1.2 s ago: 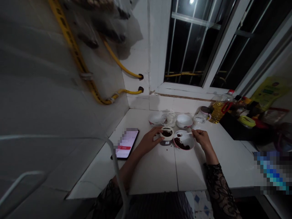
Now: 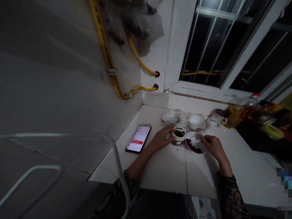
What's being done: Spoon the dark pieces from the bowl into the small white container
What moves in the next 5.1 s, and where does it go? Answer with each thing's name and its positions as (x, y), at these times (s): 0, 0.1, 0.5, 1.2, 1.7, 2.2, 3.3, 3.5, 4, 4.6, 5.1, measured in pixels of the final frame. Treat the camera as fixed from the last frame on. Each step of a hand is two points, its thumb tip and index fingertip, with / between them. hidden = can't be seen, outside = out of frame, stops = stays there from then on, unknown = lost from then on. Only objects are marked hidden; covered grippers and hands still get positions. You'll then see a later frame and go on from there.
small white plastic spoon: (197, 142) (197, 141) (198, 139) (198, 138) (198, 139) (197, 138) (185, 130) (192, 129) (197, 139) (199, 138) (198, 135)
right hand: (199, 135)/(202, 144) (200, 135)/(203, 144) (204, 133)/(208, 143) (203, 133)/(206, 141) (203, 134)/(206, 141) (202, 133)/(205, 141) (193, 130)/(192, 135) (201, 129)/(199, 133) (198, 133)/(202, 144) (205, 131)/(209, 142) (204, 128)/(208, 139)

